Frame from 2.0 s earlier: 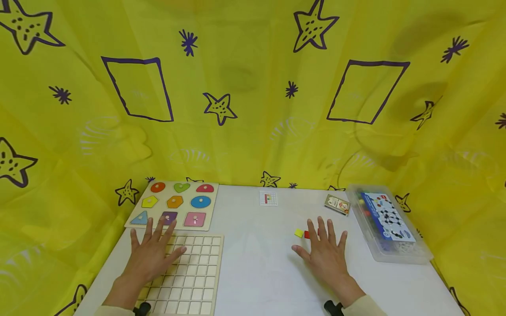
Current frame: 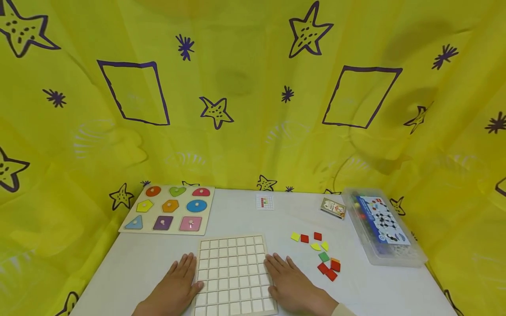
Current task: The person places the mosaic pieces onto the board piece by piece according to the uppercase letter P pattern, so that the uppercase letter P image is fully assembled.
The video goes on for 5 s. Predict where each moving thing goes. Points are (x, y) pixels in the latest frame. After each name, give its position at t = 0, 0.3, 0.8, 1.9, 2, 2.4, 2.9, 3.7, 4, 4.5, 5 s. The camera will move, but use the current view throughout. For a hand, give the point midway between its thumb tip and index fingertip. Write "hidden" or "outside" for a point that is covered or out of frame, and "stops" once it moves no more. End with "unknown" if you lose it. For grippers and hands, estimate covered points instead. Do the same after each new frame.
wooden grid board: (233, 276) (248, 269) (253, 260) stops
yellow mosaic tile: (325, 246) (325, 246) (325, 246) (325, 246) (325, 246) (325, 246) (328, 243) (331, 239) (332, 240) (332, 239) (332, 234)
left hand: (202, 273) (218, 262) (228, 254) (223, 261) (223, 261) unknown
right hand: (268, 276) (283, 274) (287, 266) (284, 261) (284, 261) (286, 259) (325, 237) (337, 239) (337, 241) (337, 240) (337, 236)

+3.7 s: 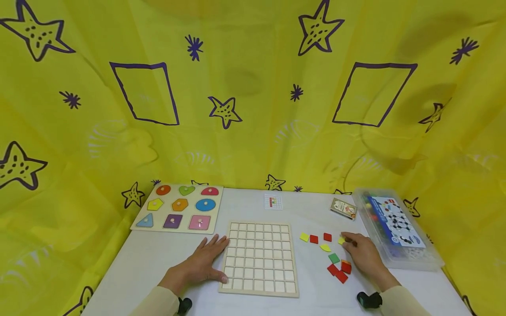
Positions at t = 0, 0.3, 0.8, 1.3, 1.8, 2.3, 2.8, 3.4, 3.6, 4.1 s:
yellow mosaic tile: (342, 241) (342, 242) (342, 240) (342, 235) (335, 228) (312, 223) (289, 221) (281, 222) (278, 223) (272, 225)
right hand: (347, 240) (347, 242) (347, 242) (347, 237) (340, 231) (317, 224) (293, 223) (285, 224) (281, 225) (275, 226)

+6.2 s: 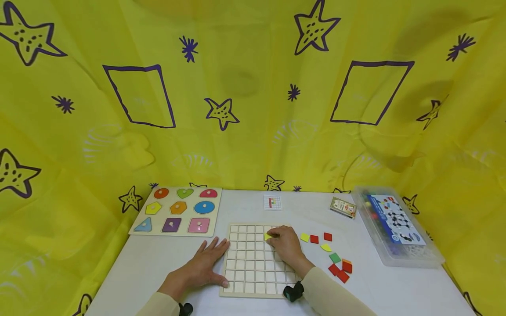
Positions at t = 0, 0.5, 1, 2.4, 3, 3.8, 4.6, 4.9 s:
orange square tile: (346, 261) (346, 261) (346, 261) (345, 263) (347, 261) (346, 253) (338, 239) (329, 233)
red square tile: (347, 267) (347, 267) (347, 267) (351, 271) (355, 271) (359, 272) stops
right hand: (271, 238) (272, 233) (283, 228) (350, 257) (351, 261) (352, 255) (345, 241) (336, 234)

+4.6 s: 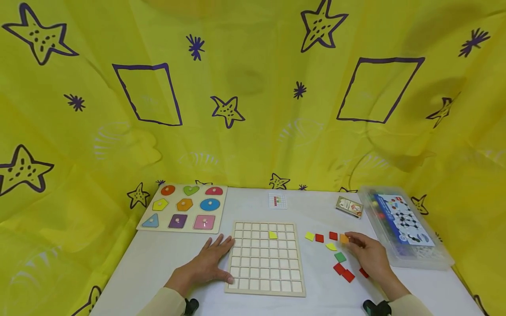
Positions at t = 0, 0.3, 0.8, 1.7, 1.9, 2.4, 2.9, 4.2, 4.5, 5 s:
orange square tile: (344, 239) (335, 232) (314, 226) (272, 224) (269, 227) (265, 231) stops
right hand: (351, 240) (341, 234) (321, 226) (278, 225) (275, 227) (270, 232) (270, 235) (269, 234) (271, 229) (281, 226)

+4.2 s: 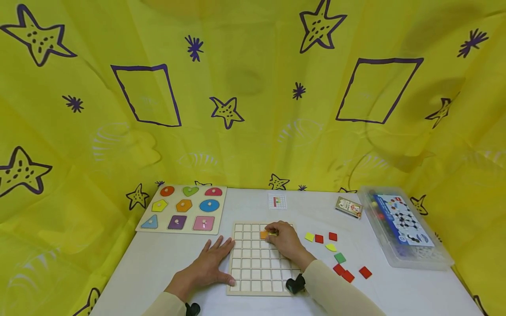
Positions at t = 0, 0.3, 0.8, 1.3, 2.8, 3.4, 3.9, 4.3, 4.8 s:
red square tile: (333, 236) (333, 236) (333, 236) hidden (332, 234) (326, 226) (306, 220) (288, 220) (270, 222)
right hand: (269, 235) (270, 230) (281, 227) (315, 226) (339, 236) (332, 228) (312, 221) (294, 221) (275, 224)

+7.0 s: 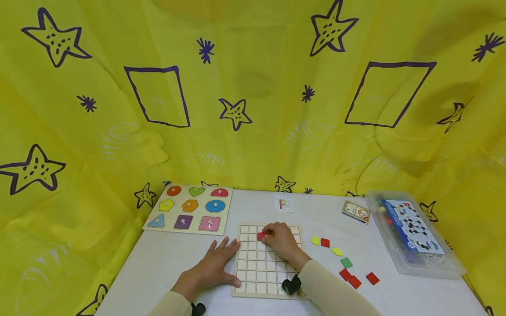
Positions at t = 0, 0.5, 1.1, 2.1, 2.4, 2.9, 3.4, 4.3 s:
red square tile: (325, 242) (325, 242) (325, 242) (325, 242) (325, 242) (325, 242) (324, 241) (322, 231)
right hand: (265, 238) (265, 238) (267, 231) (320, 229) (331, 234) (330, 242) (330, 242) (330, 231)

